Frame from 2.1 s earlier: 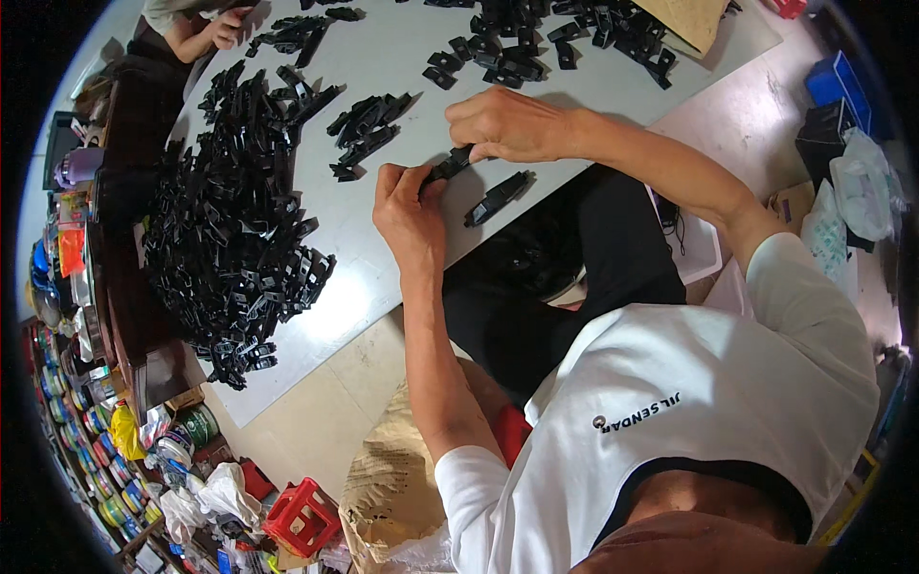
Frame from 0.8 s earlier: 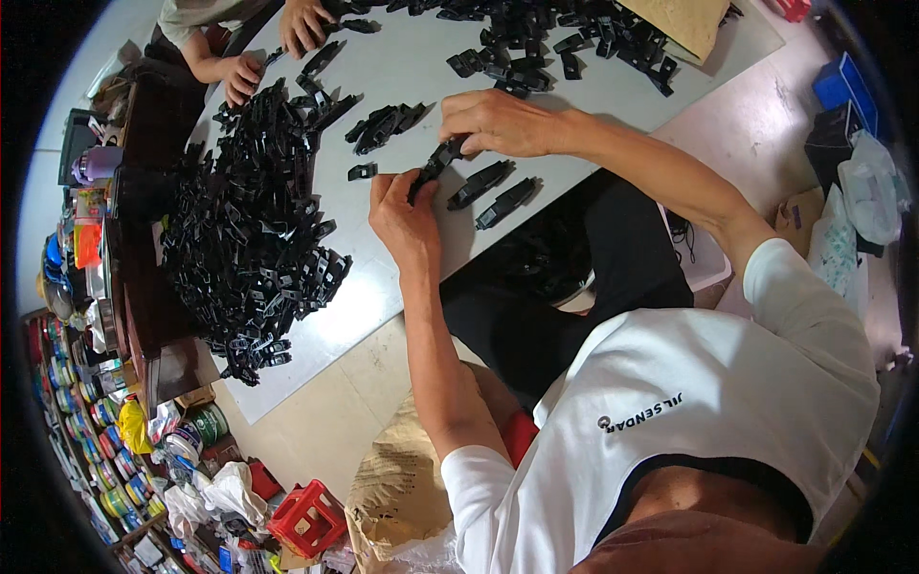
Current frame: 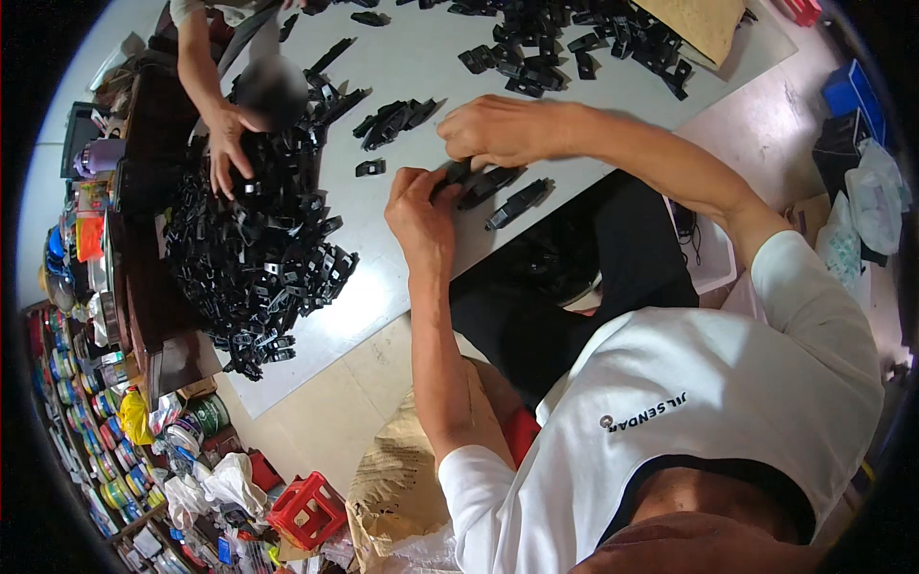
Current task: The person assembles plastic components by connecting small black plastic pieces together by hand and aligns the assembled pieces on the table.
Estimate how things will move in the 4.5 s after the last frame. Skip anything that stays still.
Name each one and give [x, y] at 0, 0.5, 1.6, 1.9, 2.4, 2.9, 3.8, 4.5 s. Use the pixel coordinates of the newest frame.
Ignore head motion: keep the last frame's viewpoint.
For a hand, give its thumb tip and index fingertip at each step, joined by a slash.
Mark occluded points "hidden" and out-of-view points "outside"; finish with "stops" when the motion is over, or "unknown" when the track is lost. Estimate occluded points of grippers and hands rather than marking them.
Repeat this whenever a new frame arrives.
black plastic buckle assembly: [451, 177] [485, 181] stops
black plastic buckle assembly: hidden hidden [446, 138] [462, 130] [464, 137] [476, 168] stops
left hand: [449, 192]/[438, 172] [368, 166]/[359, 149] [437, 159]/[425, 143] [444, 153]/[439, 140] [450, 153]/[445, 141] [349, 160]/[346, 141] [429, 148]/[416, 128] [426, 153]/[416, 134]
right hand: [468, 164]/[466, 150] [411, 143]/[396, 143] [472, 126]/[461, 111] [486, 121]/[476, 107] [485, 138]/[478, 121] [397, 131]/[395, 127] [453, 93]/[443, 82] [458, 111]/[449, 98]

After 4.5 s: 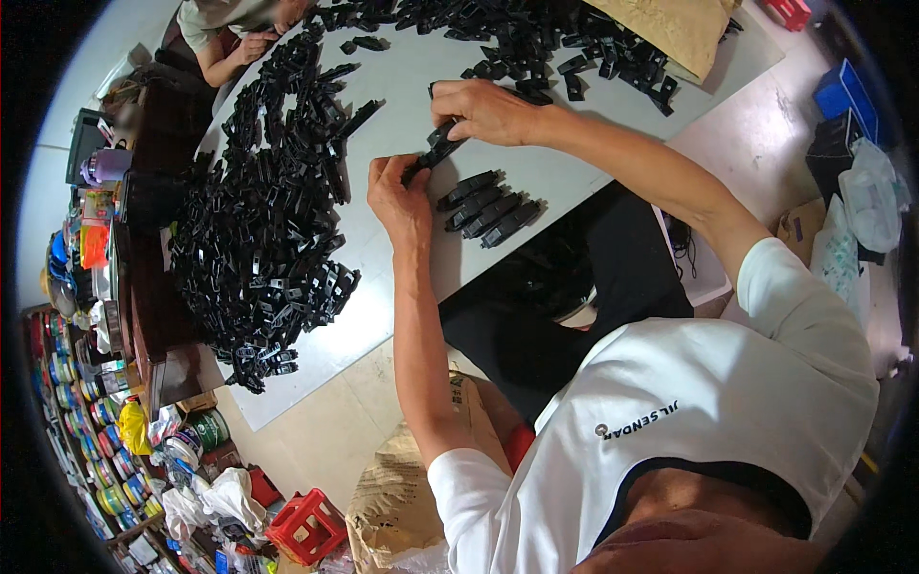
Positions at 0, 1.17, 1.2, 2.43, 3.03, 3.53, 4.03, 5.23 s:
black plastic buckle assembly: [468, 189] [468, 189] [468, 189] [468, 189] [468, 189] [468, 189] [437, 194] hidden
black plastic buckle assembly: [432, 154] [452, 167] [452, 167] [452, 167] [452, 167] [455, 176] hidden hidden
black plastic buckle assembly: [359, 118] [366, 111] [360, 116] [413, 134] [410, 136] [444, 162] [430, 166] hidden
left hand: [423, 176]/[413, 158] [371, 141]/[371, 121] [361, 137]/[361, 117] [407, 150]/[397, 136] [412, 149]/[401, 135] [413, 197]/[409, 172] [436, 205]/[430, 185] [472, 280]/[512, 258]
right hand: [453, 136]/[444, 124] [443, 98]/[425, 99] [440, 103]/[422, 105] [437, 123]/[430, 112] [432, 132]/[432, 116] [469, 161]/[468, 145] [467, 182]/[470, 168] [539, 272]/[521, 260]

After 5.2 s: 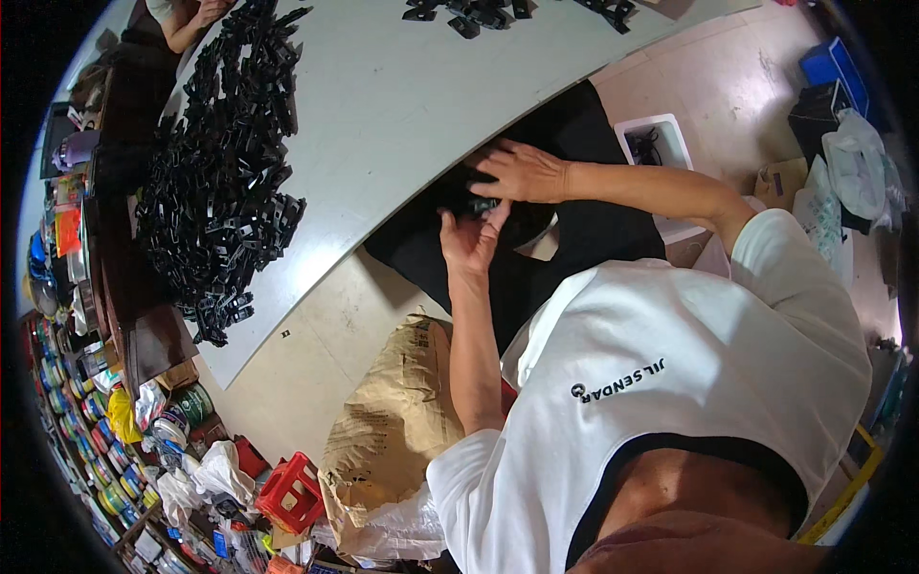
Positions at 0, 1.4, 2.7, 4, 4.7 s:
black plastic buckle assembly: hidden [384, 80] [402, 81] [394, 81] [420, 100]
left hand: [430, 211]/[472, 188] [385, 119]/[371, 111] [395, 110]/[388, 93] [398, 108]/[390, 91] [370, 80]/[367, 63]
right hand: [497, 196]/[477, 183] [450, 49]/[443, 35] [414, 61]/[399, 61] [427, 87]/[425, 69] [470, 13]/[467, 8]

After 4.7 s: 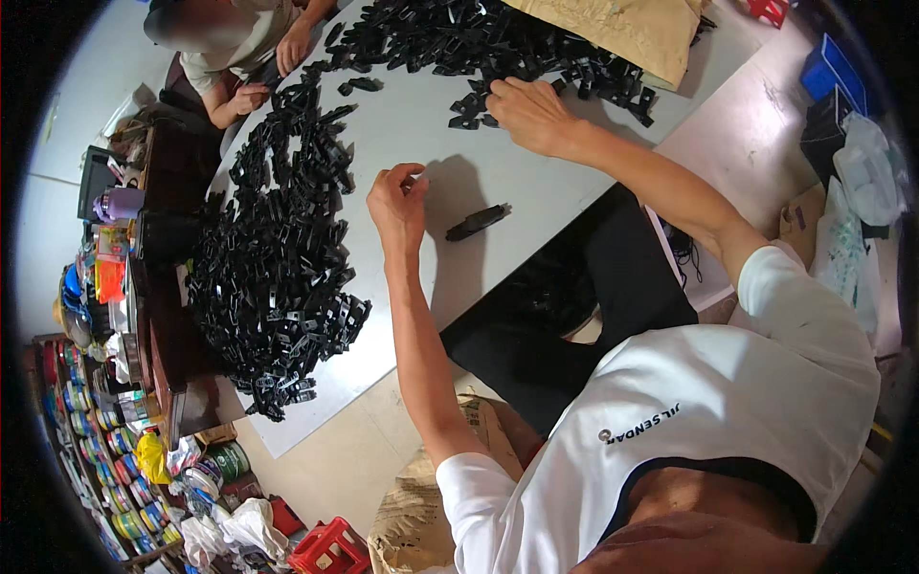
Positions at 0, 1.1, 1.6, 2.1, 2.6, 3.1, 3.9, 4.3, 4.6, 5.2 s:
black plastic buckle assembly: hidden [450, 184] [450, 184] [449, 186] [475, 207] stops
black plastic buckle assembly: hidden hidden hidden hidden hidden [394, 178] [419, 176] [421, 178] [470, 193] [470, 193]
left hand: [422, 185]/[417, 168] [436, 186]/[422, 171] [430, 181]/[415, 166] [443, 204]/[434, 186] [397, 196]/[392, 181] [398, 182]/[386, 165] [417, 192]/[405, 177] [425, 192]/[417, 178] [365, 180]/[364, 158] [389, 126]/[386, 104]
right hand: [507, 115]/[504, 109] [431, 156]/[424, 151] [436, 163]/[429, 153] [477, 173]/[474, 158] [473, 119]/[468, 117] [456, 141]/[447, 132] [441, 160]/[434, 148] [444, 175]/[442, 162] [481, 106]/[477, 101] [474, 91]/[467, 89]

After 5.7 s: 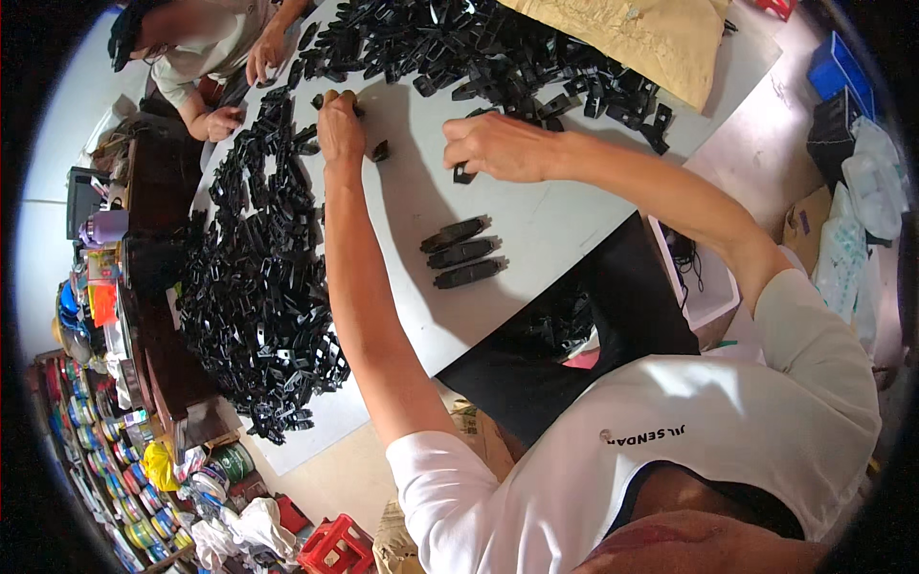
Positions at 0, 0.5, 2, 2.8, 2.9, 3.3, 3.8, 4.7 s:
black plastic buckle assembly: [352, 108] [433, 189] [453, 221] stops
black plastic buckle assembly: [330, 203] [330, 203] [388, 183] [383, 198] [377, 195] [389, 175] [403, 174] [411, 188]
left hand: [343, 111]/[350, 97] [419, 191]/[416, 171] [387, 181]/[371, 172] [387, 205]/[376, 193] [386, 200]/[378, 190] [395, 169]/[376, 150] [386, 187]/[380, 163] [403, 192]/[397, 177]
right hand: [470, 170]/[454, 166] [467, 158]/[466, 139] [434, 153]/[426, 152] [452, 140]/[447, 122] [448, 147]/[445, 128] [437, 171]/[435, 152] [433, 174]/[432, 153] [440, 173]/[439, 156]

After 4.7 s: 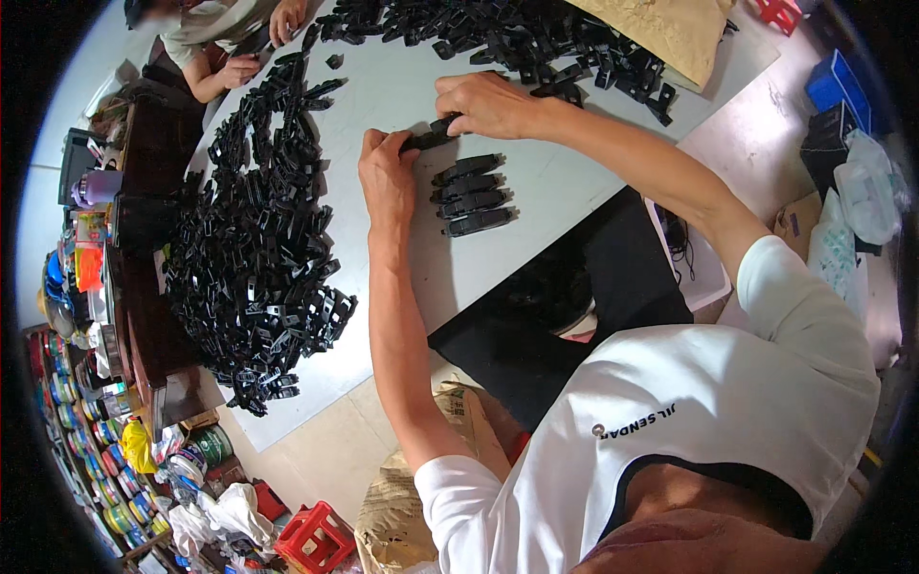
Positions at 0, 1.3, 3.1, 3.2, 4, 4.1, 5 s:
black plastic buckle assembly: [428, 138] [448, 150] stops
black plastic buckle assembly: hidden hidden [411, 127] [411, 126] [422, 130] [417, 131] [460, 157]
left hand: [414, 149]/[409, 134] [333, 113]/[326, 106] [407, 144]/[401, 124] [407, 144]/[400, 124] [412, 146]/[405, 130] [416, 144]/[409, 128] [361, 129]/[367, 119]
right hand: [453, 132]/[453, 117] [434, 71]/[436, 65] [434, 115]/[439, 99] [436, 117]/[442, 101] [449, 118]/[450, 104] [440, 124]/[441, 112] [491, 66]/[494, 59]

